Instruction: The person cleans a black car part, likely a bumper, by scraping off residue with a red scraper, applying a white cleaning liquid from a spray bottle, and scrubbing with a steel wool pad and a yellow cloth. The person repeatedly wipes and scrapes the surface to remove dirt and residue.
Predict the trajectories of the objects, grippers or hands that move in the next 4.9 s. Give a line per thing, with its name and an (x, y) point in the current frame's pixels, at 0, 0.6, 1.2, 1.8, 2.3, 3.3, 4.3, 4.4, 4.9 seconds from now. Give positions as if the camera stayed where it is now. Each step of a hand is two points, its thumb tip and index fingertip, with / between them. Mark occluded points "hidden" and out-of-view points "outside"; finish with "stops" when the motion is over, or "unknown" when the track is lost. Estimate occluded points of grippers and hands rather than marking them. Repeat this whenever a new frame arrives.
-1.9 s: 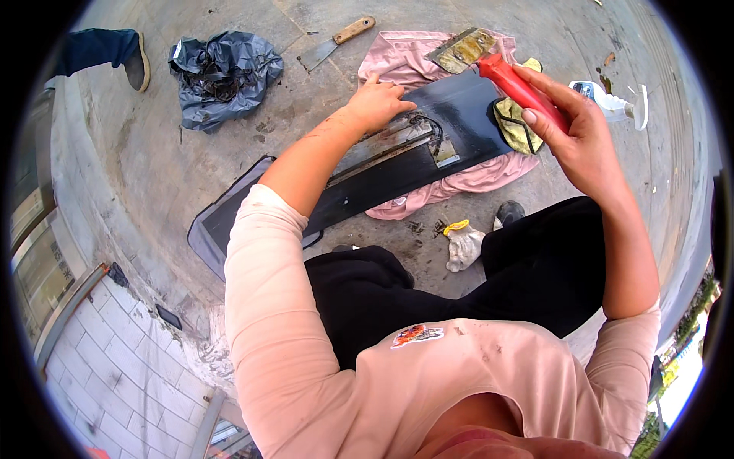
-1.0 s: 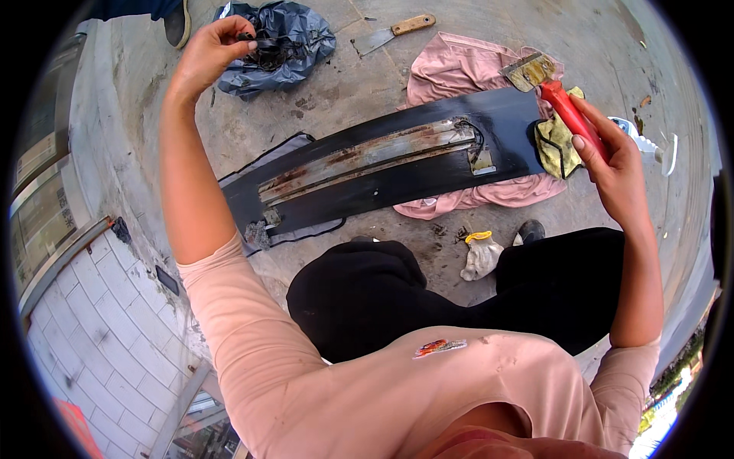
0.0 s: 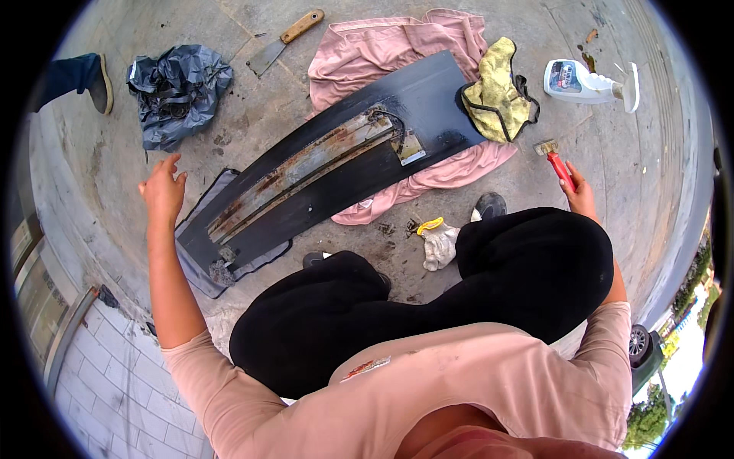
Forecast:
red-handled scraper: (557, 164) (542, 171) stops
white spray bottle: (585, 84) (565, 68) (313, 131) (529, 2) (550, 38) stops
steel wool pad: (221, 273) (221, 273) (223, 271) (224, 269) (183, 226) (338, 118) (373, 84) (331, 111) (368, 91)
yellow cloth with black trim: (499, 96) (499, 96) (499, 96) (499, 96) (499, 96) (493, 95) (430, 136) stops
left hand: (183, 176)/(179, 155) (195, 211)/(188, 194) (214, 252)/(206, 244) (228, 275)/(216, 270) (190, 235)/(184, 229) (335, 127)/(336, 123) (369, 90)/(372, 84) (331, 116)/(333, 109) (365, 93)/(367, 87)
right hand: (559, 182)/(566, 163) (559, 67)/(557, 47) (336, 127)/(322, 121) outside (547, 73)/(567, 66) (494, 98)/(495, 81) (408, 160)/(419, 137) (410, 158)/(421, 135) (404, 157)/(414, 137)

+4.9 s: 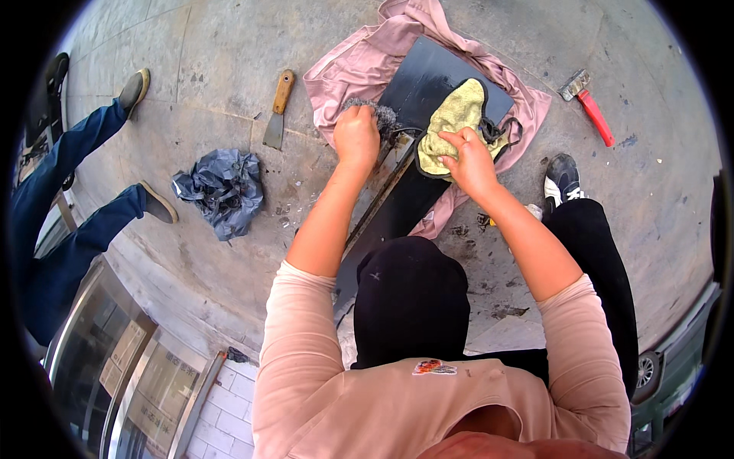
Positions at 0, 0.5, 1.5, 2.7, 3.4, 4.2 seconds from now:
steel wool pad: (374, 116) (405, 58) (426, 80) (304, 259) (298, 261) (307, 246)
yellow cloth with black trim: (455, 125) (449, 126) (457, 126) (477, 118) (479, 115) (481, 112)
left hand: (373, 119)/(371, 113) (403, 56)/(404, 54) (428, 90)/(429, 85) (309, 262)/(307, 260) (305, 263)/(300, 260) (312, 250)/(307, 246)
right hand: (440, 161)/(440, 137) (436, 163)/(433, 139) (447, 160)/(444, 135) (474, 133)/(471, 112) unknown

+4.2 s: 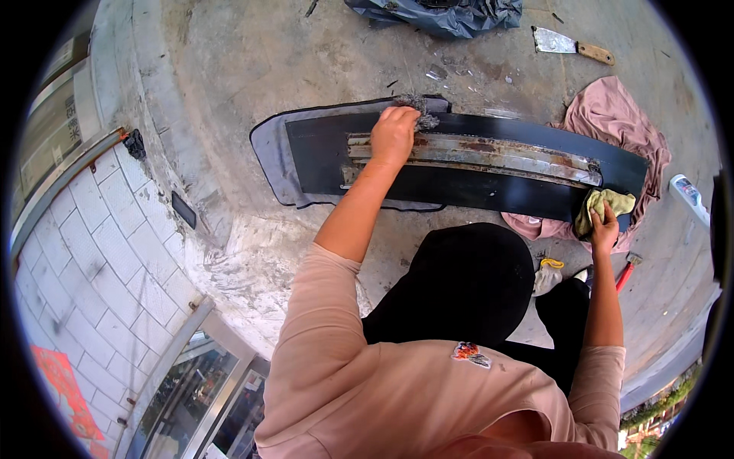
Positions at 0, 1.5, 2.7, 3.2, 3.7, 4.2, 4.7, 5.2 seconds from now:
steel wool pad: (415, 112) (385, 115) (346, 152) (324, 123) (328, 114) (305, 117) (288, 139) (339, 171)
left hand: (413, 121)/(416, 114) (380, 129)/(380, 122) (352, 165)/(348, 160) (322, 133)/(318, 126) (329, 121)/(324, 115) (305, 126)/(303, 118) (294, 151)/(288, 143) (342, 183)/(341, 174)

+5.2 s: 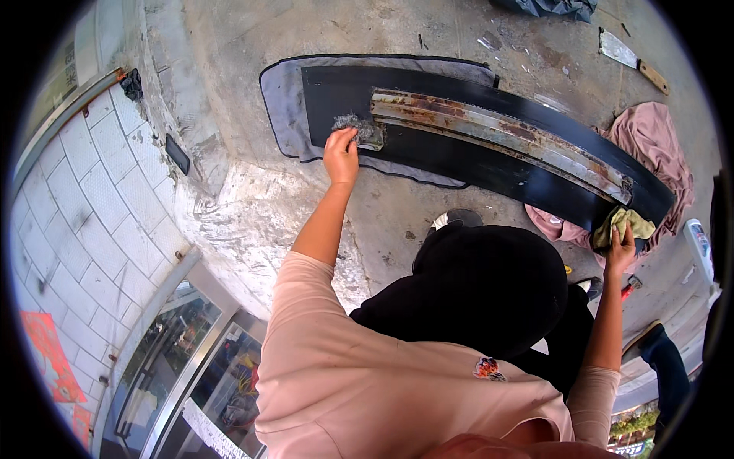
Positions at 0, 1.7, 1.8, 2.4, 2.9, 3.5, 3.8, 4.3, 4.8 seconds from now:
steel wool pad: (349, 127) (529, 242) (527, 255) (513, 271) stops
yellow cloth with black trim: (622, 228) (661, 269) (663, 272) (683, 214) (658, 192) (646, 221) (655, 207) (683, 186) (606, 118)
left hand: (353, 141)/(353, 131) (576, 262)/(589, 263) (576, 269)/(589, 269) (671, 225)/(683, 207) (647, 203)/(657, 206) (637, 232)/(651, 235) (641, 226)/(654, 229) (672, 213)/(679, 197) (587, 142)/(599, 144)
right hand: (616, 227)/(624, 219) (664, 279)/(669, 270) (666, 284)/(671, 274) (608, 294)/(616, 277) (620, 256)/(618, 248) (633, 247)/(622, 243) (633, 245)/(623, 239) (633, 258)/(637, 255) (615, 265)/(617, 256)

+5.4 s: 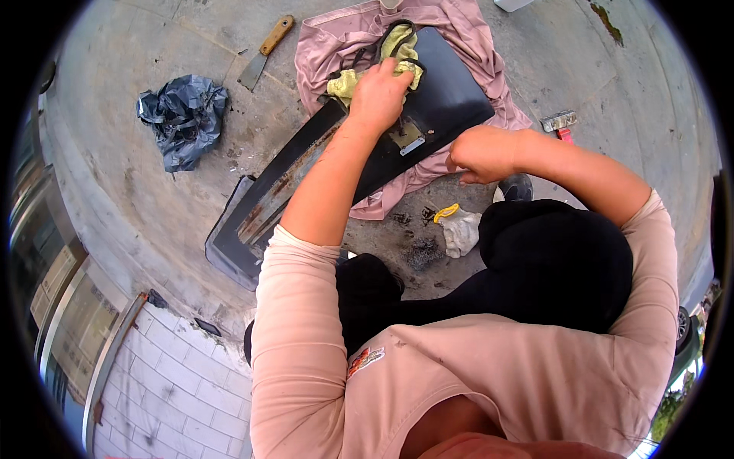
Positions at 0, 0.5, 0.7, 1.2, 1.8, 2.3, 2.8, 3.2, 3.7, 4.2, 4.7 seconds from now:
yellow cloth with black trim: (382, 64) (309, 139) (355, 144) (366, 173) (368, 163) (437, 139) (347, 212) (336, 188) (265, 207) (340, 195) (335, 196)
left hand: (404, 97)/(414, 87) (335, 165)/(333, 126) (383, 161)/(390, 134) (394, 180)/(387, 157) (386, 187)/(388, 162) (449, 164)/(454, 140) (323, 254)/(334, 247) (333, 194)/(333, 172) (254, 209)/(245, 189) (347, 212)/(354, 194) (355, 211)/(354, 198)
right hand: (466, 185)/(462, 174) (450, 156)/(434, 145) (428, 153)/(421, 147) (424, 145)/(422, 143) (438, 98)/(432, 90) (447, 77)/(442, 68) (435, 124)/(422, 121) (458, 151)/(451, 143) (453, 136)/(450, 123) (447, 131)/(457, 138) (448, 124)/(458, 129)

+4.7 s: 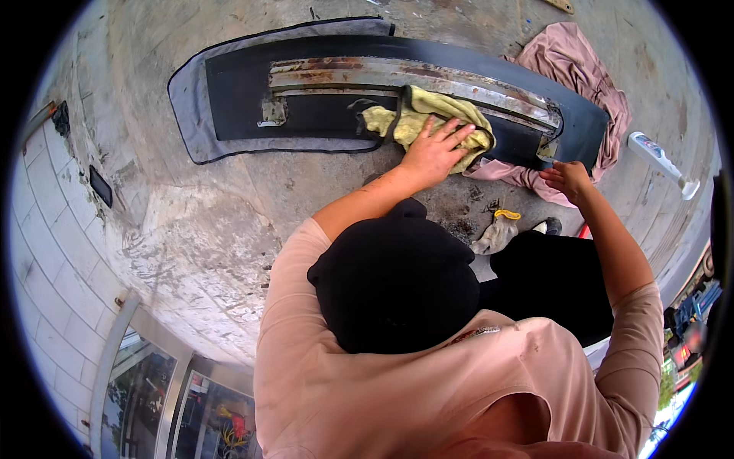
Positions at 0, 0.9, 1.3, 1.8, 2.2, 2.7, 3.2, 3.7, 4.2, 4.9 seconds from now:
yellow cloth with black trim: (438, 126) (232, 48) (452, 51) (243, 64) (351, 33) (234, 96) (234, 125) (264, 126) (266, 122) (158, 39)
black car panel with rusty metal strip: (407, 92) (407, 92) (407, 92) (407, 92) (407, 92) (407, 92) (407, 92) (407, 92) (423, 97) (415, 31)
pink cloth: (573, 63) (573, 63) (573, 63) (573, 63) (573, 63) (573, 63) (573, 63) (573, 63) (573, 63) (539, 91)
gray towel with black trim: (192, 109) (192, 109) (192, 109) (192, 109) (192, 109) (192, 109) (192, 109) (192, 109) (192, 109) (245, 68)
left hand: (447, 156)/(457, 145) (235, 64)/(238, 46) (489, 87)/(489, 79) (274, 56)/(269, 47) (367, 58)/(367, 43) (249, 107)/(248, 95) (249, 138)/(242, 129) (275, 147)/(270, 130) (258, 133)/(262, 111) (138, 50)/(134, 35)
right hand: (555, 162)/(551, 168) (555, 159)/(552, 165) (550, 159)/(547, 166) (552, 158)/(550, 166) (556, 158)/(552, 166) (561, 158)/(558, 166) (558, 156)/(555, 165) (545, 171)/(552, 157) (551, 177)/(553, 155) (614, 131)/(607, 90)

